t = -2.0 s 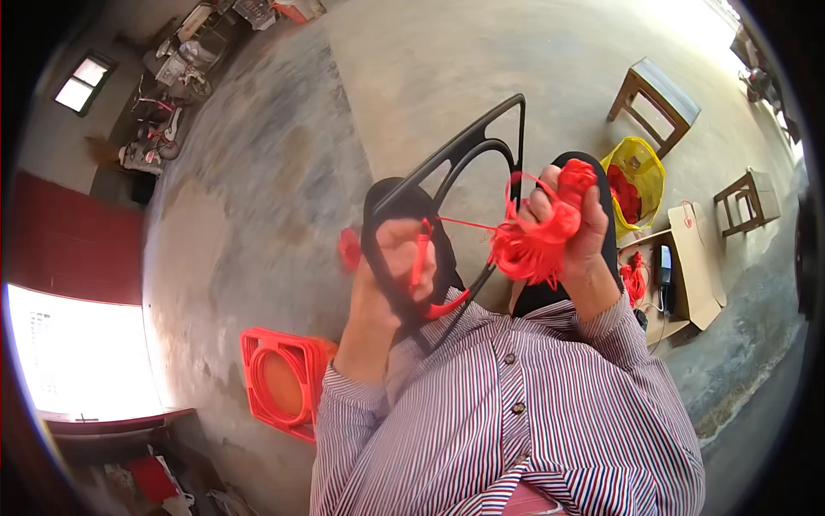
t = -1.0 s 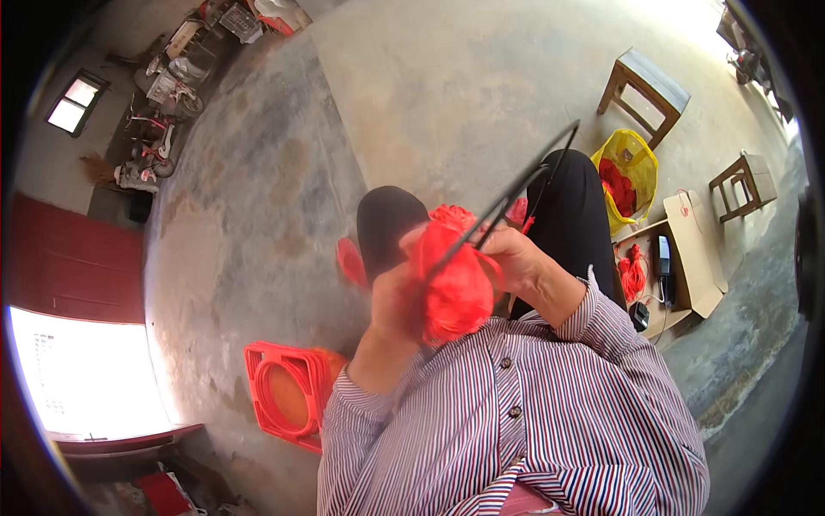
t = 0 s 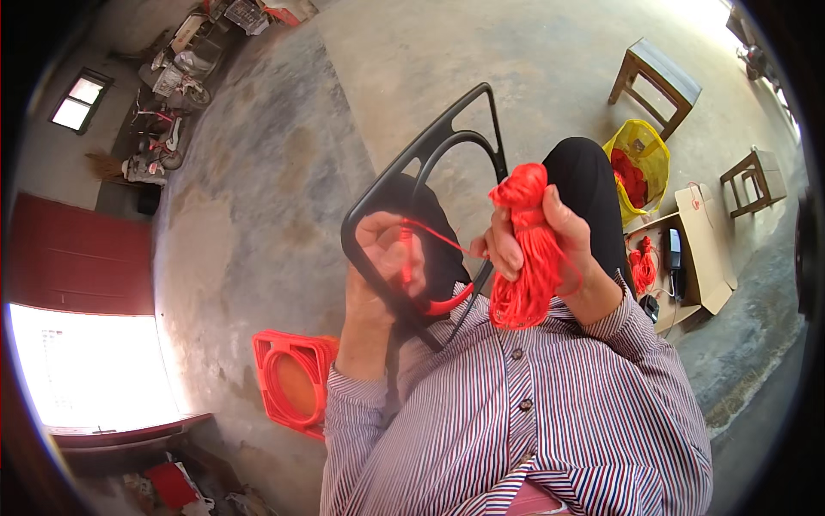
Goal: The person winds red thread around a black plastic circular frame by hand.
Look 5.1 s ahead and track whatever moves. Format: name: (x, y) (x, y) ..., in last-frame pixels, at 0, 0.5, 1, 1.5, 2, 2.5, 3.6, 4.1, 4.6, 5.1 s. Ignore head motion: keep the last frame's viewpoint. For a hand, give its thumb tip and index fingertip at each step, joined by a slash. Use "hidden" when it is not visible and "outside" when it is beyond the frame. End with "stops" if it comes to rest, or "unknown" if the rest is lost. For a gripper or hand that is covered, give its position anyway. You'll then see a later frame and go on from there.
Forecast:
black plastic frame with ring: (441, 217) (443, 213) (509, 208) (433, 214) (420, 218) (421, 225) (490, 217) (416, 218) (453, 213) (518, 213)
bundle of red thread: (526, 245) (477, 231) (472, 261) (621, 228) (633, 234) (613, 227) (446, 202) (643, 238) (484, 250) (486, 252)
left hand: (401, 248)/(395, 211) (370, 238)/(403, 221) (423, 243)/(442, 217) (381, 241)/(397, 220) (370, 252)/(362, 222) (356, 236)/(390, 241) (398, 234)/(456, 227) (376, 249)/(366, 213) (397, 234)/(421, 216) (425, 232)/(456, 221)
right hand: (558, 183)/(501, 208) (493, 227)/(466, 189) (478, 203)/(445, 205) (652, 169)/(613, 185) (648, 176)/(620, 198) (622, 174)/(599, 196) (512, 185)/(481, 179) (678, 175)/(639, 201) (487, 228)/(471, 195) (492, 206)/(461, 191)

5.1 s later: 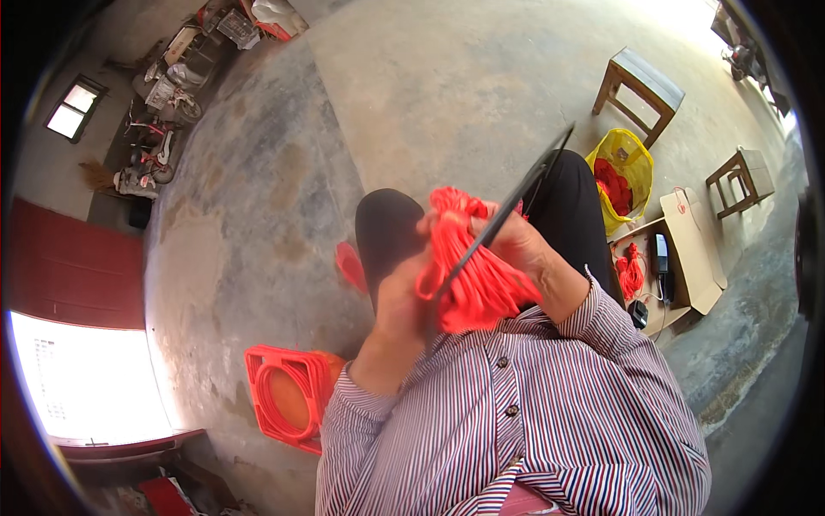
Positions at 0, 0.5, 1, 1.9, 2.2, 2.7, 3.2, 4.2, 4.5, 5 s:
black plastic frame with ring: (496, 226) (405, 235) (447, 229) (427, 230) (419, 231) (454, 225) (444, 228) (424, 232) (428, 228) (493, 229)
bundle of red thread: (467, 264) (588, 244) (453, 265) (542, 224) (513, 217) (437, 258) (496, 224) (534, 223) (472, 246) (456, 280)
left hand: (406, 247)/(436, 236) (369, 261)/(369, 234) (382, 251)/(408, 229) (396, 260)/(399, 229) (382, 258)/(385, 229) (400, 249)/(422, 227) (376, 248)/(423, 242) (385, 262)/(386, 231) (379, 255)/(402, 231) (414, 259)/(435, 233)
right hand: (470, 220)/(441, 206) (633, 205)/(583, 224) (449, 232)/(450, 209) (593, 198)/(540, 180) (530, 187)/(505, 181) (462, 217)/(446, 217) (532, 197)/(496, 186) (552, 172)/(517, 181) (485, 226)/(462, 205) (469, 222)/(441, 225)

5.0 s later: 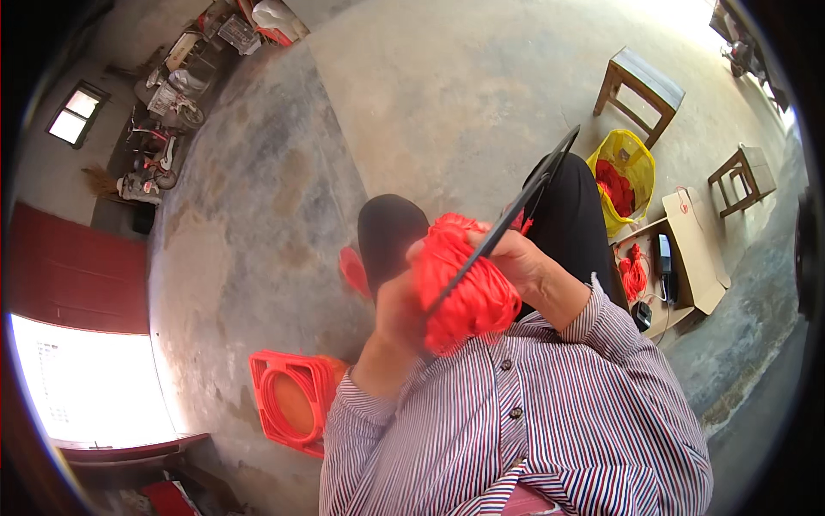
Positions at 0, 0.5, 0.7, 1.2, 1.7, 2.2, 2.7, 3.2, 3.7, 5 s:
black plastic frame with ring: (496, 232) (430, 234) (413, 237) (441, 230) (481, 231) (399, 240) (435, 234) (505, 234) (415, 236) (436, 232)
bundle of red thread: (460, 284) (525, 246) (545, 224) (426, 261) (459, 238) (627, 248) (479, 271) (471, 268) (597, 230) (522, 237)
left hand: (418, 263)/(439, 237) (392, 258)/(394, 231) (368, 265)/(365, 236) (390, 251)/(415, 225) (386, 244)/(439, 237) (362, 260)/(361, 227) (380, 256)/(405, 233) (408, 247)/(447, 236) (373, 259)/(377, 229) (371, 249)/(416, 239)
right hand: (472, 225)/(445, 229) (566, 198)/(515, 194) (571, 168)/(543, 187) (432, 255)/(423, 223) (482, 198)/(453, 197) (655, 189)/(623, 214) (482, 241)/(463, 212) (473, 223)/(437, 218) (635, 178)/(589, 203) (544, 199)/(497, 189)

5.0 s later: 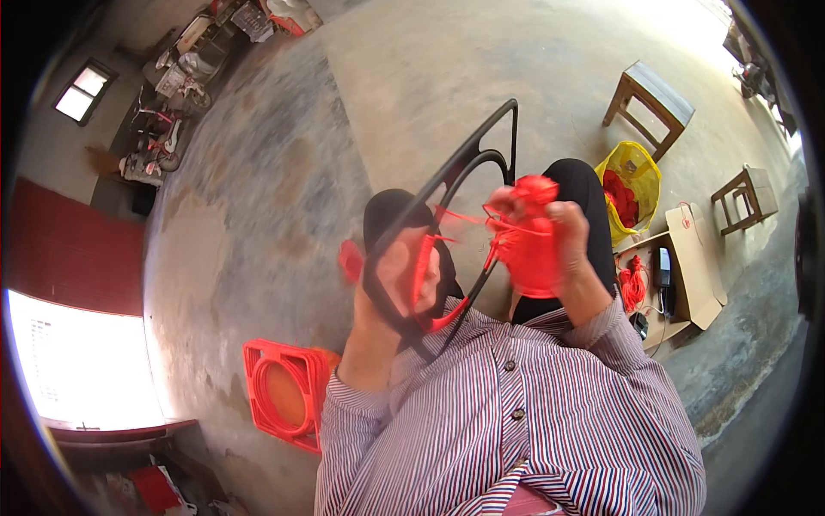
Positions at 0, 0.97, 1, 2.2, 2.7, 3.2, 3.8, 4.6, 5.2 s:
black plastic frame with ring: (449, 228) (474, 226) (480, 224) (455, 226) (500, 228) (441, 230) (459, 221) (444, 225) (435, 227)
bundle of red thread: (531, 239) (455, 262) (459, 266) (438, 252) (470, 240) (558, 245) (450, 255) (528, 234) (486, 247)
left hand: (383, 241)/(427, 233) (429, 241)/(452, 218) (430, 241)/(457, 217) (401, 240)/(424, 225) (400, 241)/(452, 236) (398, 259)/(396, 216) (425, 254)/(435, 222) (389, 253)/(419, 228) (385, 247)/(410, 216)
right hand: (555, 203)/(510, 190) (486, 215)/(464, 211) (493, 208)/(465, 208) (444, 253)/(441, 233) (493, 197)/(467, 199) (599, 202)/(552, 209) (477, 234)/(466, 227) (547, 204)/(520, 193) (497, 245)/(470, 216)

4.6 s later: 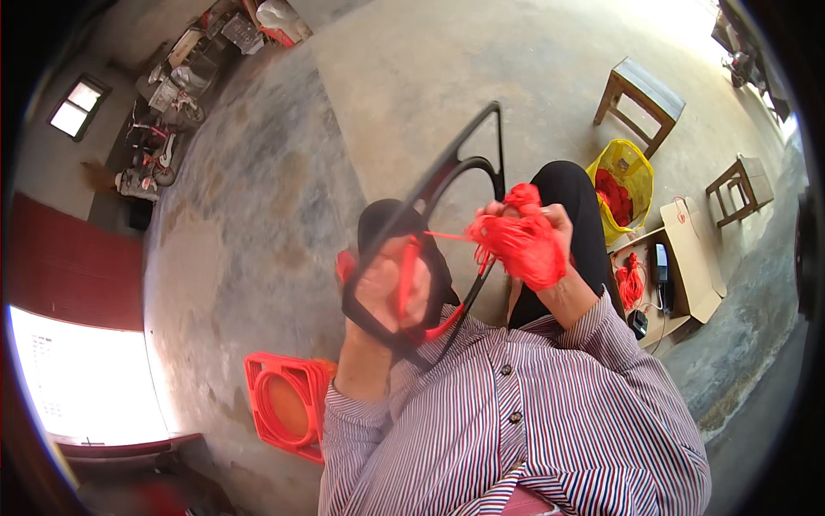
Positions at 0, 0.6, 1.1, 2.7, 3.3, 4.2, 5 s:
black plastic frame with ring: (436, 235) (426, 237) (506, 239) (441, 235) (497, 240) (400, 245) (450, 238)
bundle of red thread: (522, 239) (479, 255) (458, 282) (436, 261) (457, 274) (616, 227) (467, 284)
left hand: (381, 265)/(410, 239) (378, 259)/(402, 226) (415, 252)/(446, 227) (402, 255)/(431, 220) (437, 276)/(441, 244) (353, 258)/(363, 223) (383, 256)/(418, 230)
right hand: (541, 208)/(512, 198) (490, 254)/(461, 224) (476, 235)/(449, 225) (440, 260)/(444, 232) (484, 228)/(457, 226) (627, 181)/(602, 194) (473, 276)/(448, 243)

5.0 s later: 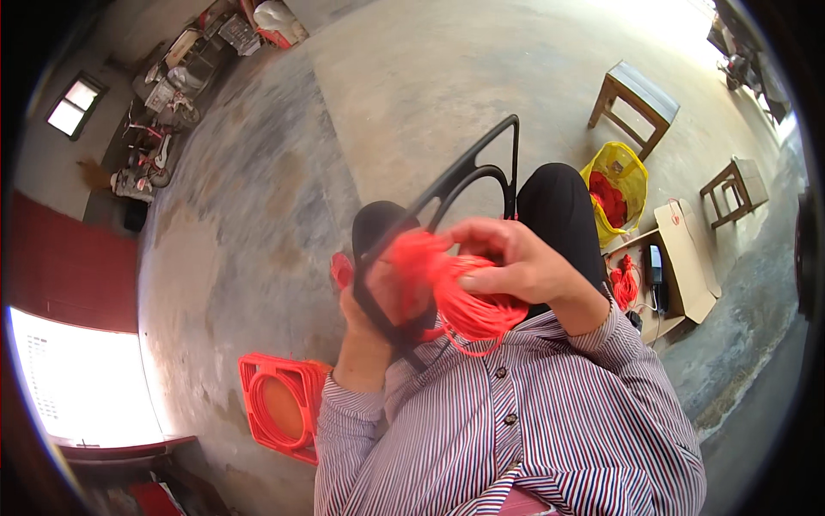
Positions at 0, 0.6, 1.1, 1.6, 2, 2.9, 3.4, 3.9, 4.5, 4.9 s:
black plastic frame with ring: (445, 239) (506, 244) (409, 243) (428, 241) (467, 237) (406, 246) (429, 241) (509, 251) (419, 241) (430, 237)
bundle of red thread: (462, 284) (454, 266) (595, 247) (476, 269) (438, 273) (581, 244) (464, 286) (462, 288) (560, 235) (468, 269)
left hand: (378, 257)/(413, 232) (385, 252)/(446, 245) (375, 265)/(376, 218) (375, 258)/(405, 224) (406, 257)/(430, 232) (358, 263)/(365, 216) (367, 259)/(405, 225) (428, 271)/(439, 246) (387, 254)/(393, 215) (401, 256)/(412, 227)
right hand: (467, 276)/(443, 244) (463, 218)/(436, 220) (637, 189)/(591, 207) (485, 257)/(465, 225) (477, 223)/(447, 222) (598, 189)/(560, 202) (472, 263)/(454, 237) (477, 228)/(440, 229) (602, 190)/(542, 197) (473, 271)/(449, 232)

